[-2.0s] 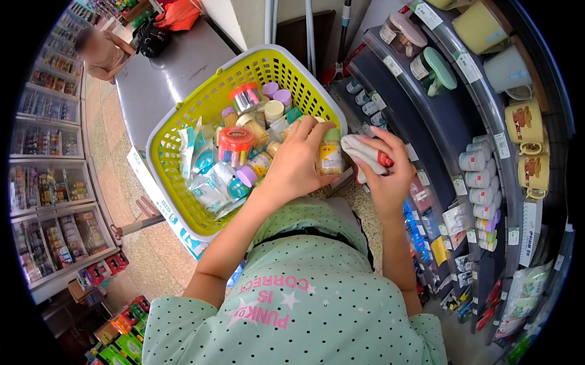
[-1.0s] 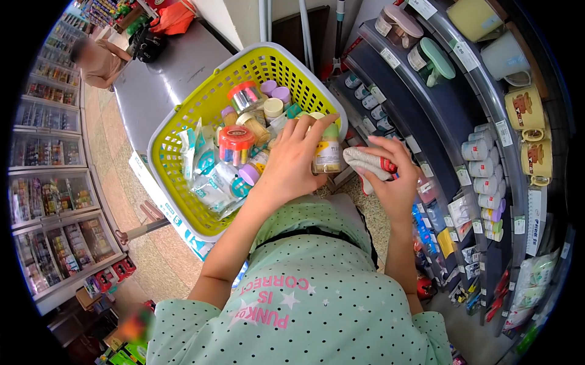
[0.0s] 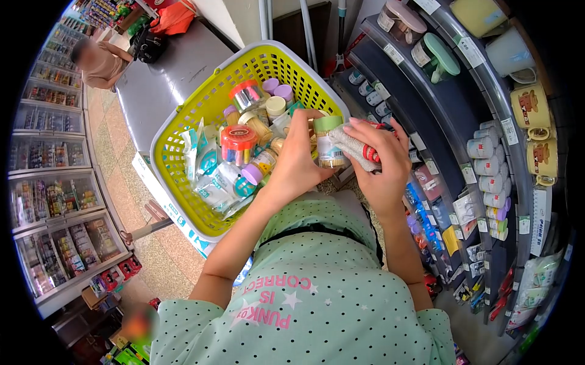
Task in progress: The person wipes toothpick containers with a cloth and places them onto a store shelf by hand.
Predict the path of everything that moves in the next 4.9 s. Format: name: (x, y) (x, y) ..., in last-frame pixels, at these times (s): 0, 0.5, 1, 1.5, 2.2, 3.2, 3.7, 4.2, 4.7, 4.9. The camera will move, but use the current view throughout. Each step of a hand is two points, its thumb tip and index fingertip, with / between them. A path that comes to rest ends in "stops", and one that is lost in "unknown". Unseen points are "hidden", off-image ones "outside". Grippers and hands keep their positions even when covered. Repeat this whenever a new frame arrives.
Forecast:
white cloth with red trim: (356, 147) (344, 155) (370, 164) (347, 142) (373, 158) (358, 185) (377, 166) (388, 166) (362, 162) (356, 173)
left hand: (332, 166)/(320, 116) (331, 163)/(333, 119) (328, 168)/(321, 121) (333, 171)/(328, 118) (320, 175)/(320, 127) (320, 173)/(307, 126) (339, 173)/(329, 121) (332, 170)/(329, 129) (318, 167)/(320, 126) (314, 165)/(316, 124)
right hand: (348, 149)/(350, 121) (345, 158)/(334, 132) (362, 167)/(369, 132) (344, 143)/(339, 115) (362, 163)/(369, 131) (351, 191)/(343, 164) (366, 169)/(386, 132) (375, 168)/(397, 131) (352, 163)/(349, 137) (352, 175)/(338, 153)

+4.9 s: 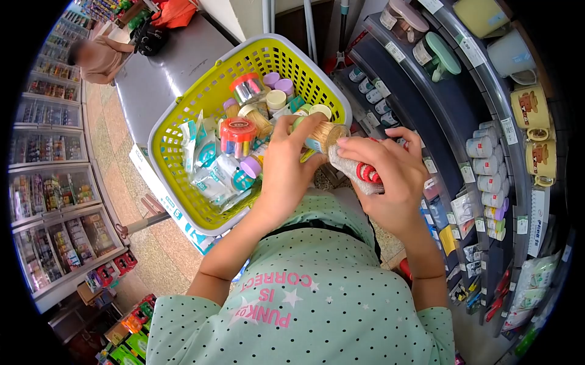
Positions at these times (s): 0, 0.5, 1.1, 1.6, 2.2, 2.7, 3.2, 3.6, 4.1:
green-lidded toothpick container: (322, 136) (325, 136) (311, 130) (284, 123) (320, 120) (393, 133) (450, 178) (496, 226) (501, 253)
white cloth with red trim: (356, 167) (369, 147) (379, 131) (328, 111) (288, 115) stops
left hand: (314, 157)/(318, 116) (321, 157)/(320, 115) (309, 151)/(305, 111) (280, 144)/(276, 107) (312, 145)/(325, 94) (397, 176)/(390, 114) (449, 207)/(451, 167) (480, 234)/(493, 216) (489, 256)/(501, 244)
right hand: (354, 167)/(341, 142) (369, 143)/(362, 115) (368, 130)/(389, 96) (311, 140)/(295, 99) (325, 150)/(338, 111) (405, 170)/(393, 124) (475, 209)/(487, 171) (493, 238)/(518, 219) (499, 258)/(517, 247)

